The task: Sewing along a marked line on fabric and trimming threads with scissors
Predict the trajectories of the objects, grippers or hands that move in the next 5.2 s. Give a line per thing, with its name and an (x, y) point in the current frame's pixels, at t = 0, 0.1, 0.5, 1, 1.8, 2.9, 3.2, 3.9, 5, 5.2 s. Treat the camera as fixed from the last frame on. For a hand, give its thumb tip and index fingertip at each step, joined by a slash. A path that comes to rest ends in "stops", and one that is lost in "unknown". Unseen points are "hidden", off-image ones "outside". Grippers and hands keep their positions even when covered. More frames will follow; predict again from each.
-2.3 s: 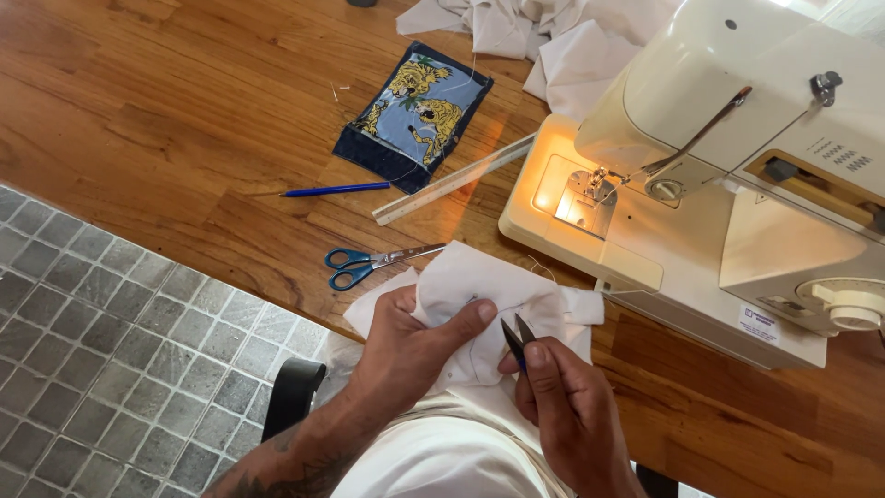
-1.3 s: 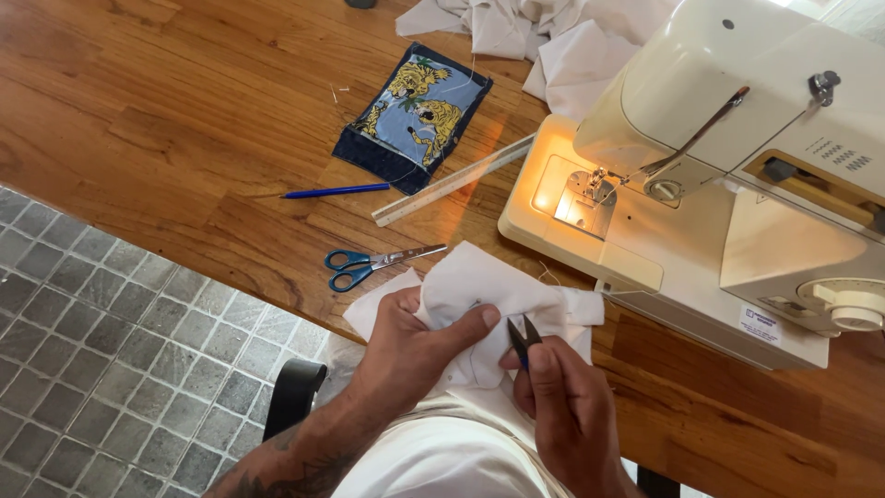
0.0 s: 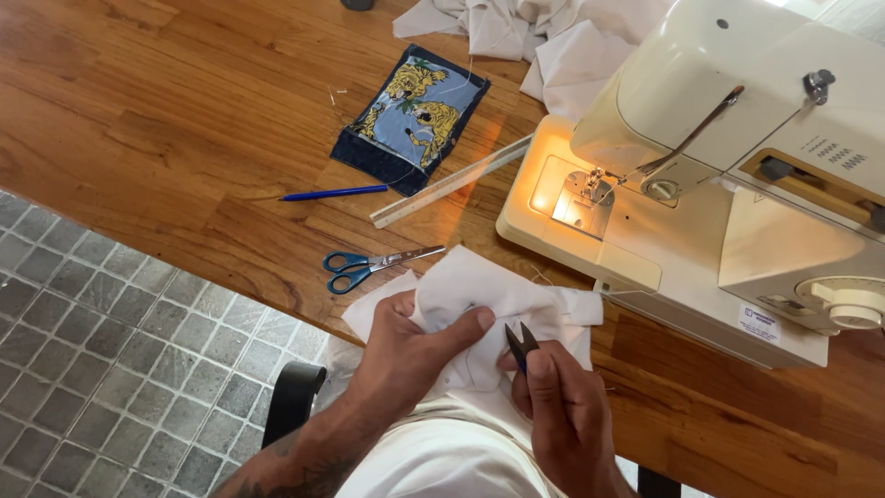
pinned white fabric: (488, 314) (486, 311) (486, 314) (488, 315) (491, 316) (492, 319) (492, 316) (470, 303) (413, 291) (414, 291)
blue-handled thread snips: (527, 356) (525, 356) (527, 356) (525, 355) (526, 352) hidden hidden hidden (454, 269) (454, 268)
left hand: (489, 313)/(479, 326) (486, 309)/(475, 323) (487, 314)/(477, 324) (489, 314)/(478, 327) (492, 316)/(482, 327) (484, 303)/(477, 283) (480, 301)/(477, 280) (453, 286)/(449, 265) (402, 260)/(398, 256) (403, 258)/(401, 256)
right hand: (539, 357)/(503, 372) (540, 355)/(503, 372) (521, 357)/(502, 385) (518, 358)/(499, 385) (524, 353)/(503, 377) unknown

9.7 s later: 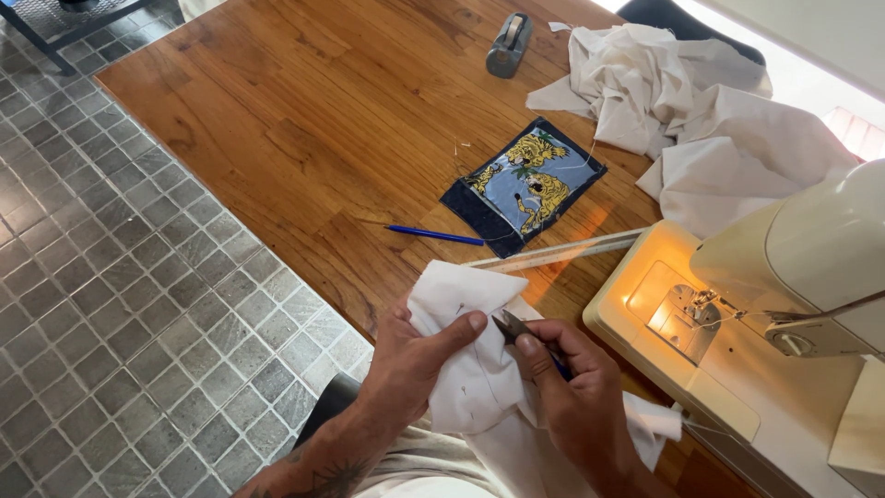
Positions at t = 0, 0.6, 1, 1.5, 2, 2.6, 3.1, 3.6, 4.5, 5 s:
pinned white fabric: (480, 350) (479, 350) (479, 349) (474, 352) (484, 353) (489, 352) (489, 355) (499, 366) (490, 350) (472, 347)
blue-handled thread snips: (528, 339) (527, 341) (541, 333) (561, 323) (530, 272) (527, 270) (522, 276) (517, 292) (573, 319) (538, 340)
left hand: (482, 316)/(475, 298) (483, 316)/(475, 296) (477, 314)/(471, 291) (477, 316)/(461, 295) (482, 311)/(475, 296) (486, 313)/(477, 294) (489, 316)/(479, 297) (499, 330)/(489, 309) (467, 315)/(468, 300) (459, 313)/(464, 299)
right hand: (523, 343)/(514, 337) (520, 344)/(510, 339) (538, 338)/(536, 314) (537, 333)/(526, 321) (517, 280)/(504, 292) (513, 277)/(500, 293) (508, 283)/(503, 302) (503, 293)/(509, 321) (548, 328)/(546, 316) (524, 345)/(530, 323)

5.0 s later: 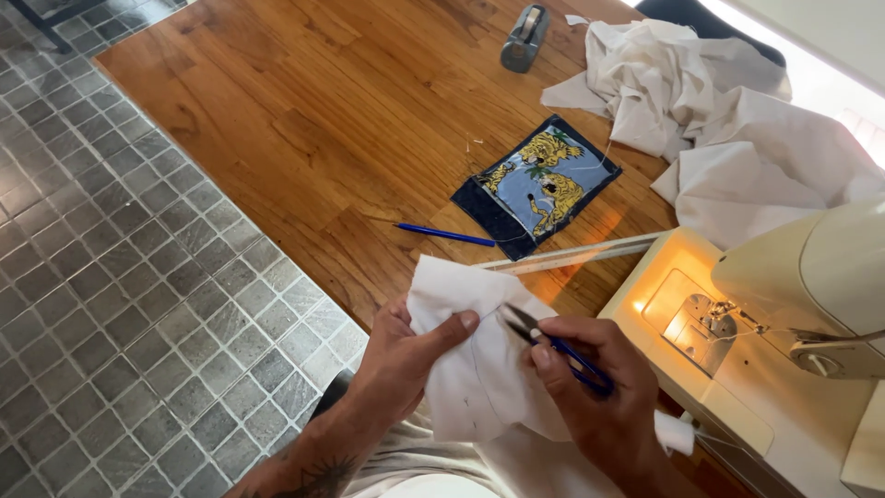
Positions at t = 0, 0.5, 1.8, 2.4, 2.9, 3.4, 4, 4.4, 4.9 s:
blue-handled thread snips: (556, 349) (539, 350) (537, 355) (538, 355) (538, 355) (540, 356) (539, 356) (546, 361) (537, 369)
right hand: (542, 354)/(547, 330) (529, 361)/(527, 343) (537, 357)/(527, 345) (538, 356)/(527, 346) (539, 356)/(528, 346) (541, 356)/(528, 345) (540, 358)/(531, 346) (546, 361)/(538, 353) (533, 369)/(524, 357)

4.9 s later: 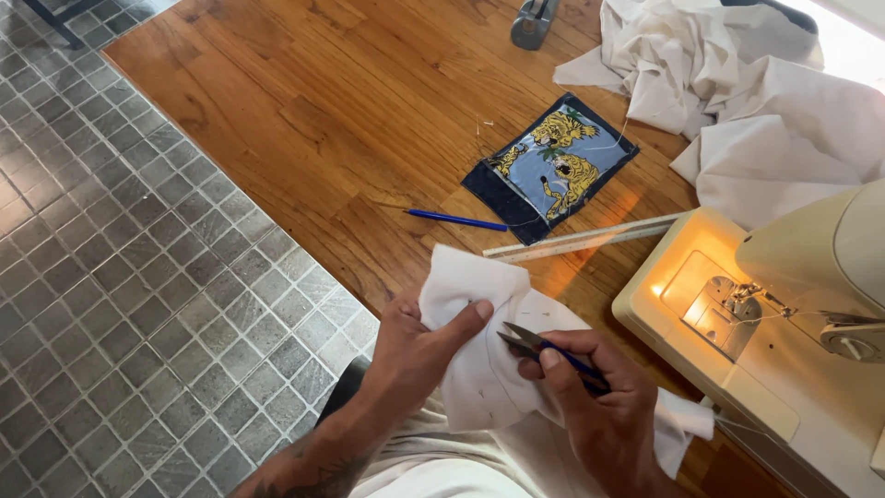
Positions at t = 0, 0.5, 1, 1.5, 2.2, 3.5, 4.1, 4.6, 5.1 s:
left hand: (490, 306)/(488, 301) (487, 324)/(488, 311) stops

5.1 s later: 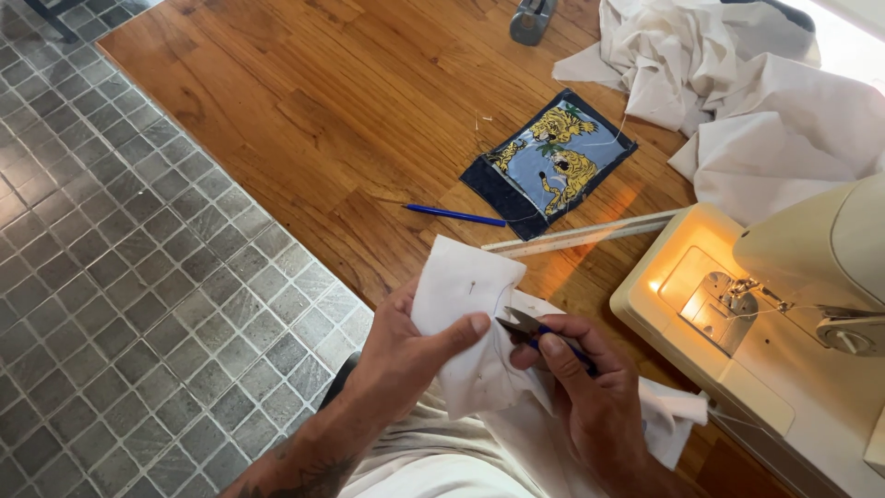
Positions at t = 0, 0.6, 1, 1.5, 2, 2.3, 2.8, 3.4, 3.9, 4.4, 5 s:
blue-handled thread snips: (545, 339) (551, 349) (551, 350) (546, 349) (550, 352) (548, 351) (544, 346) (554, 357) stops
left hand: (487, 321)/(479, 292) (490, 334)/(471, 290) (488, 338)/(467, 289) (495, 345)/(483, 300) (487, 342)/(472, 301) (485, 340)/(470, 302) (487, 338)/(480, 292) (497, 344)/(488, 300) (499, 348)/(486, 293) (499, 345)/(489, 294) (497, 342)/(513, 293)
right hand: (549, 345)/(540, 327) (557, 351)/(544, 338) (555, 352)/(543, 339) (550, 353)/(538, 336) (554, 353)/(543, 340) (550, 353)/(538, 339) (542, 351)/(529, 331) (544, 370)/(549, 335) (543, 369)/(545, 334) (542, 367)/(542, 331) (530, 364)/(541, 326)

